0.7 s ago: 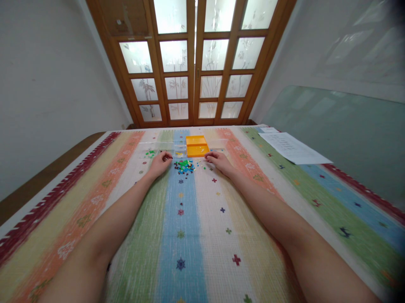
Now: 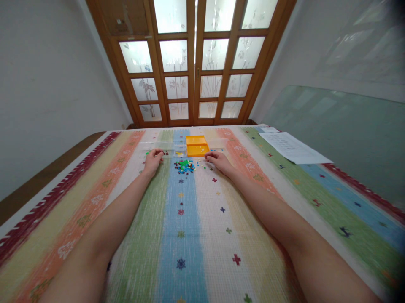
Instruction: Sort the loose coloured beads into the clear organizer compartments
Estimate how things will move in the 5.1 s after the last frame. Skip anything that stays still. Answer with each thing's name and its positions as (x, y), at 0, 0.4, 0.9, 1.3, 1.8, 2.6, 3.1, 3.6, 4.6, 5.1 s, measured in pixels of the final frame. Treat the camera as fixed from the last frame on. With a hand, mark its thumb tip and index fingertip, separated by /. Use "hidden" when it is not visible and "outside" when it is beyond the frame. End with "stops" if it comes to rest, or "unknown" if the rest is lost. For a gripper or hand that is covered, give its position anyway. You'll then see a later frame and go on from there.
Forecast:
left hand: (163, 153)/(163, 152) (172, 159)/(174, 157) (185, 168)/(188, 164) (184, 169)/(188, 167) (187, 172)/(189, 171) (184, 169)/(186, 170) (177, 158)/(176, 158) (177, 152)/(178, 151) (187, 176)/(192, 169) (183, 171)/(187, 169)
right hand: (208, 158)/(205, 158) (207, 158)/(205, 158) (206, 159)/(204, 158) (206, 158)/(204, 158) (206, 158)/(204, 158) (206, 159)/(204, 158) (206, 159)/(204, 158) (206, 158)/(203, 159) (194, 169)/(190, 168) (192, 168)/(189, 169)

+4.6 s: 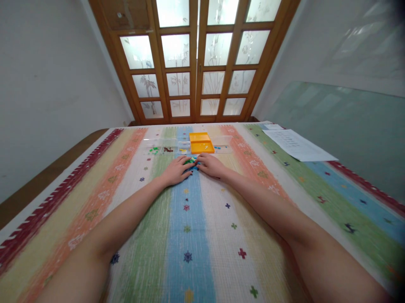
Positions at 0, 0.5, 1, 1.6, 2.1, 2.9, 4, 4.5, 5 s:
left hand: (191, 173)/(196, 166) (188, 168)/(192, 165) (184, 164)/(187, 164) stops
right hand: (198, 166)/(195, 165) (197, 165)/(193, 166) (194, 164)/(193, 165) (189, 149)/(189, 150) (194, 151)/(192, 152) (199, 161)/(196, 161) (195, 156)/(195, 157) (192, 153)/(190, 148) (195, 156)/(192, 156)

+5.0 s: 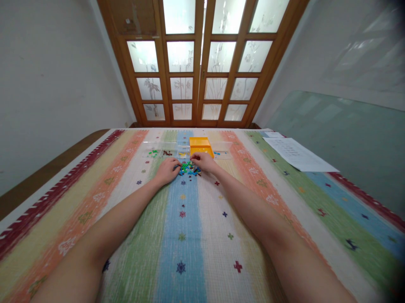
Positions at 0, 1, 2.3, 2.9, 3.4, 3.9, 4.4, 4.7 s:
small dark bead: hidden hidden hidden (174, 163) (166, 156) (152, 150) (150, 150) hidden
left hand: (180, 167)/(183, 168) (177, 166)/(180, 162) (176, 166)/(179, 164) (172, 165)/(175, 164) (166, 158)/(167, 158) (153, 152)/(152, 151) (152, 153)/(151, 151) (166, 160)/(168, 159)
right hand: (193, 160)/(191, 161) (191, 166)/(190, 167) (191, 158)/(187, 150) (194, 156)/(191, 156) (197, 159)/(192, 159) stops

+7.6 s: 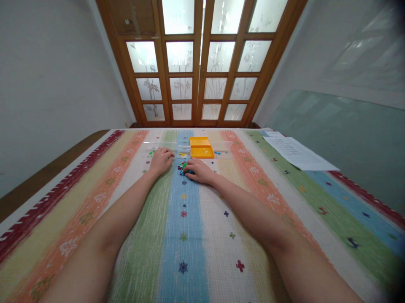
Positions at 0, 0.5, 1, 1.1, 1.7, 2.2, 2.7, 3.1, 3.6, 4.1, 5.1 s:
pile of loose coloured beads: (184, 170) (193, 168) stops
small blue bead: hidden (190, 165) (217, 151) hidden hidden hidden hidden hidden hidden hidden hidden
left hand: (172, 158)/(175, 158) (174, 160)/(177, 160) (181, 169)/(183, 170) stops
right hand: (186, 175)/(183, 174) (191, 164)/(189, 165) (219, 149)/(218, 151) (218, 150)/(217, 151) (204, 173)/(202, 172) (202, 172)/(200, 173) (206, 177)/(205, 175) (205, 177)/(204, 177) (210, 149)/(209, 150) (206, 158)/(203, 159) (200, 170)/(197, 171)

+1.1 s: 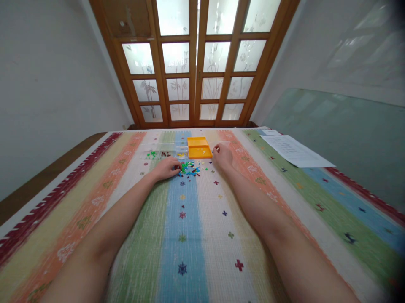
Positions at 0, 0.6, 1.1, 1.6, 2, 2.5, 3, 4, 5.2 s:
right hand: (215, 150)/(215, 151) (202, 173)/(200, 172) (200, 172)/(199, 173) (204, 177)/(203, 176) (203, 177)/(202, 177) (208, 149)/(207, 150) (203, 158)/(201, 159) (198, 170)/(196, 171) (188, 171)/(185, 172)

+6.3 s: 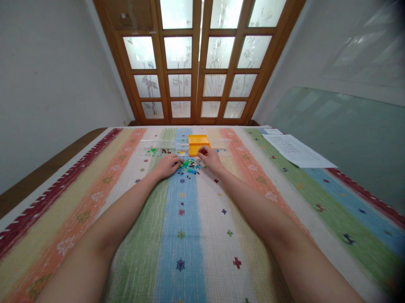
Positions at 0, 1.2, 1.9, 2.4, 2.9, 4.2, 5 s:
left hand: (180, 164)/(184, 164) (178, 162)/(182, 162) (174, 162)/(177, 163) (176, 162)/(177, 162) (163, 151)/(163, 152) (178, 165)/(182, 163) (180, 165)/(181, 165)
right hand: (199, 154)/(199, 154) (200, 155)/(196, 155) (200, 155)/(196, 155) (199, 157)/(194, 157) (196, 160)/(192, 159) (201, 157)/(198, 156) (198, 157)/(196, 158)

